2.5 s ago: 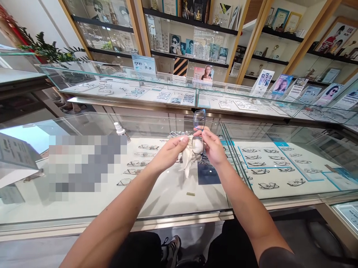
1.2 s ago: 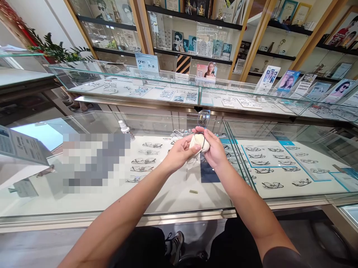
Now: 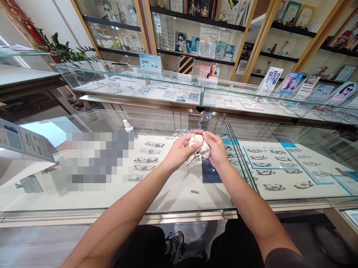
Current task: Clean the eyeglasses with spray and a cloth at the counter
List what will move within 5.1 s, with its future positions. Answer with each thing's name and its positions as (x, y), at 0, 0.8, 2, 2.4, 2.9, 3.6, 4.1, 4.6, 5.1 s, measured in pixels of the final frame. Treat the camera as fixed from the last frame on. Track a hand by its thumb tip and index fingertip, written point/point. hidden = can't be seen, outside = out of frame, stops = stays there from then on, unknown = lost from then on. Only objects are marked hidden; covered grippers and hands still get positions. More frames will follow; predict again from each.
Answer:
blue-black framed eyeglasses: (203, 130) (205, 131) (213, 131) (220, 128) (224, 128) (216, 125) (204, 138) (202, 140) (204, 137)
cream cleaning cloth: (197, 146) (201, 147) (189, 132) (205, 133) (203, 143) (173, 152) (148, 159) stops
left hand: (203, 143)/(203, 139) (204, 147)/(205, 139) (183, 127)/(188, 123) (205, 150)/(211, 135) (199, 144)/(206, 141) (163, 148)/(160, 150) (196, 141)/(188, 117) (199, 142)/(191, 122) (157, 136)/(155, 131)
right hand: (202, 133)/(196, 132) (205, 131)/(199, 132) (209, 129)/(205, 131) (213, 130)/(205, 128) (225, 124)/(218, 121) (218, 129)/(213, 132) (207, 137)/(204, 145) (203, 141)/(201, 149) (207, 138)/(204, 144)

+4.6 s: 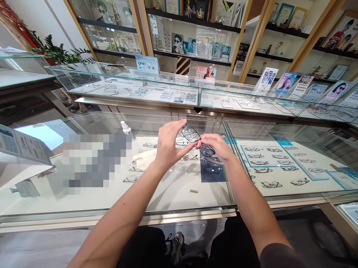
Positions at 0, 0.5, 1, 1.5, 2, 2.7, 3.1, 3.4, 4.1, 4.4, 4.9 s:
blue-black framed eyeglasses: (199, 139) (201, 136) (199, 136) (193, 140) (192, 140) (197, 137) (198, 139) (197, 142) (196, 145) (184, 132) (177, 66)
cream cleaning cloth: (145, 159) (145, 159) (152, 154) (172, 134) (177, 138) (157, 146) (149, 153) (141, 161) stops
left hand: (196, 142)/(188, 122) (155, 137)/(153, 131) (159, 148)/(153, 147) (176, 125)/(179, 131) (183, 130)/(184, 133) (163, 140)/(160, 143) (177, 135)/(171, 117) (194, 146)/(188, 122) (193, 147)/(186, 129) (184, 136)/(168, 121) (172, 78)/(122, 41)
right hand: (200, 140)/(198, 149) (204, 137)/(201, 143) (201, 138)/(198, 144) (191, 143)/(186, 147) (190, 145)/(186, 149) (199, 139)/(196, 145) (200, 140)/(197, 146) (198, 143)/(196, 150) (197, 142)/(196, 151) (216, 127)/(212, 130) (210, 100)/(228, 69)

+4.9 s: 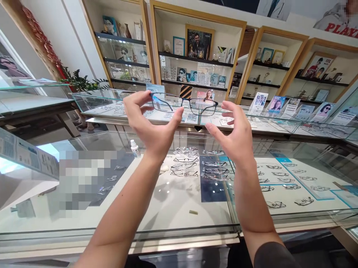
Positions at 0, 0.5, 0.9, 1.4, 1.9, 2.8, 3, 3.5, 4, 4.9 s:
blue-black framed eyeglasses: (185, 104) (193, 110) (198, 110) stops
left hand: (181, 111)/(153, 93) (191, 116)/(166, 100) (191, 118)/(177, 102) (192, 118)/(180, 105) (192, 119)/(180, 105) (191, 118)/(178, 104) (192, 119)/(178, 104) (193, 119)/(177, 104) stops
right hand: (207, 125)/(219, 104) (209, 121)/(220, 107) (213, 119)/(222, 107) (215, 120)/(221, 108) (215, 120)/(221, 109) (215, 121)/(221, 110) (215, 120)/(220, 110) (215, 121)/(219, 112) (216, 122)/(218, 113) (217, 123)/(221, 111)

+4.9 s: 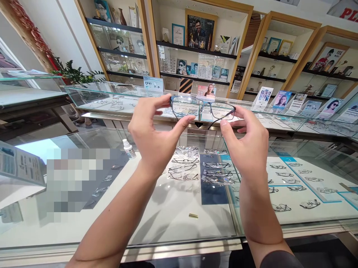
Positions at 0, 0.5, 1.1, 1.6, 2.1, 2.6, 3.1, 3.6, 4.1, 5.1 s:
left hand: (196, 121)/(175, 98) (191, 115)/(175, 97) (193, 116)/(175, 101) (192, 116)/(169, 96) (192, 125)/(159, 95) (190, 116)/(165, 92) (191, 116)/(165, 91) (192, 126)/(160, 97) (198, 125)/(165, 95) (197, 122)/(177, 98)
right hand: (224, 122)/(229, 107) (224, 120)/(232, 104) (224, 122)/(230, 105) (223, 122)/(227, 103) (227, 118)/(228, 102) (234, 115)/(229, 106) (230, 114)/(227, 105) (232, 111)/(227, 103) (235, 110)/(228, 107) (235, 115)/(228, 107)

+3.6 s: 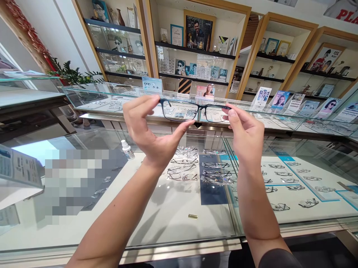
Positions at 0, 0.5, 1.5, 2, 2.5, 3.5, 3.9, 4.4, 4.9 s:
blue-black framed eyeglasses: (196, 111) (198, 111) (201, 111) (203, 122) (205, 128) (199, 113) (216, 147) (223, 155) (222, 154)
left hand: (191, 126)/(158, 98) (196, 125)/(163, 96) (195, 122)/(175, 99) (203, 135)/(192, 106) (203, 140)/(192, 108) (205, 125)/(201, 128) (211, 146)/(208, 148) (217, 155)/(216, 155) (214, 156)/(214, 156)
right hand: (229, 111)/(225, 104) (232, 110)/(226, 108) (232, 116)/(226, 107) (211, 126)/(209, 128) (208, 130)/(207, 133) (202, 130)/(197, 127) (237, 133)/(248, 148) (242, 139)/(248, 150) (238, 139)/(244, 149)

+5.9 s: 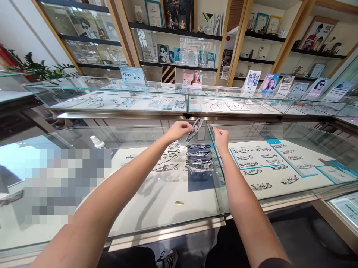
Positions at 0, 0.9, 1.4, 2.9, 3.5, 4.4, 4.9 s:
thin dark-framed eyeglasses: (195, 130) (167, 148) (167, 149) (166, 147) (167, 146) (166, 146) (168, 148)
left hand: (193, 130)/(192, 132) (165, 150)/(167, 151) (166, 151)/(167, 151) (165, 149)/(166, 150) (160, 145)/(161, 147) (158, 145)/(159, 147) (167, 153)/(169, 153)
right hand: (213, 128)/(220, 138) (171, 153)/(182, 151) (168, 158)/(178, 155) (174, 154)/(167, 147) (177, 152)/(172, 144) (173, 154)/(172, 147) (168, 157)/(166, 154)

